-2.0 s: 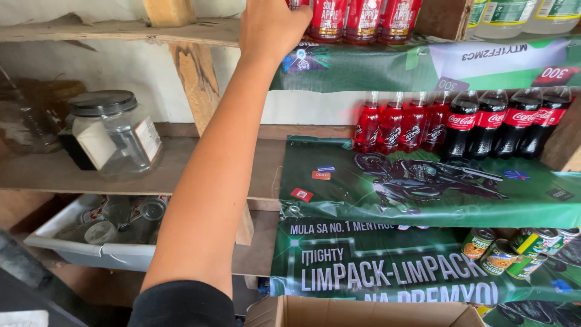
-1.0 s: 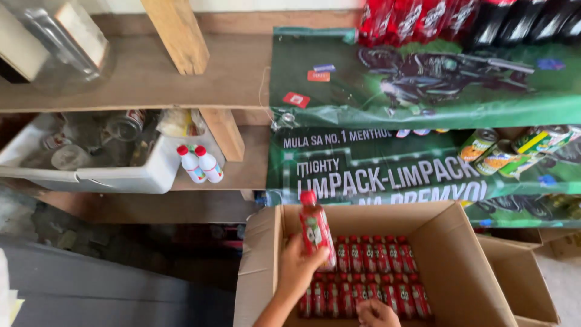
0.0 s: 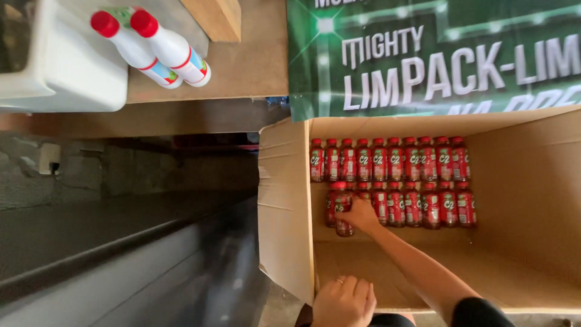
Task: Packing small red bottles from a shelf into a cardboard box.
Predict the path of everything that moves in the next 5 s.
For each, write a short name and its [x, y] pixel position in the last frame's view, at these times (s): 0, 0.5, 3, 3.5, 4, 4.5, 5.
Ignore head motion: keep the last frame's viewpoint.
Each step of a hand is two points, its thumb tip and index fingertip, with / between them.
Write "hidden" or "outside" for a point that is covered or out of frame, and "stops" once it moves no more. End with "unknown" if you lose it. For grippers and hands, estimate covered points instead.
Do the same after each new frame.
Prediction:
small red C2 bottle: [343, 211] [323, 203] hidden hidden [310, 199] stops
small red C2 bottle: hidden hidden hidden hidden hidden [371, 218] [369, 193]
right hand: [335, 216]/[349, 204] [313, 203]/[330, 192] unknown

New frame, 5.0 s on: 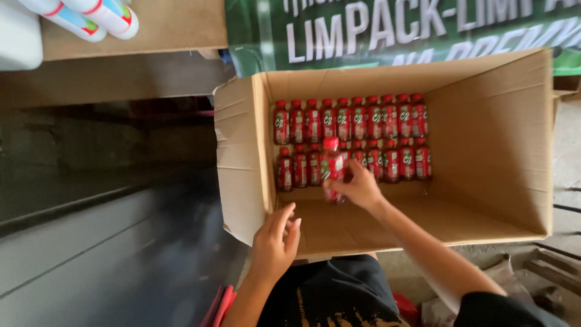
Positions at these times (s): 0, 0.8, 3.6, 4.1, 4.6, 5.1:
small red C2 bottle: [333, 171] [291, 193] hidden hidden hidden [290, 199]
small red C2 bottle: hidden hidden hidden hidden [466, 164] [343, 205]
left hand: [299, 223]/[293, 204] [290, 226]/[287, 221] unknown
right hand: [328, 185]/[338, 168] [302, 192]/[300, 188] unknown

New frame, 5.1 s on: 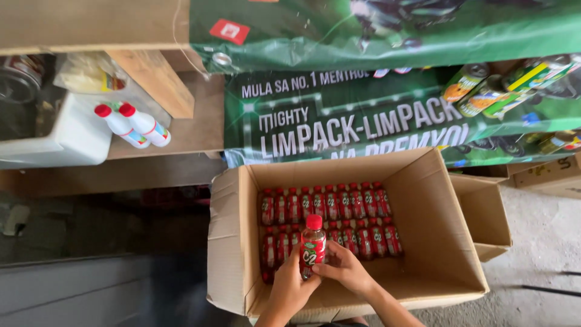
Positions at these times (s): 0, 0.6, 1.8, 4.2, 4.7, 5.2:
small red C2 bottle: [312, 247] [323, 254] [330, 253] hidden hidden hidden
left hand: [319, 273]/[305, 240] [290, 271]/[288, 268] [289, 264]/[287, 260] unknown
right hand: [316, 266]/[312, 246] [330, 264]/[329, 247] [322, 255]/[323, 256] unknown

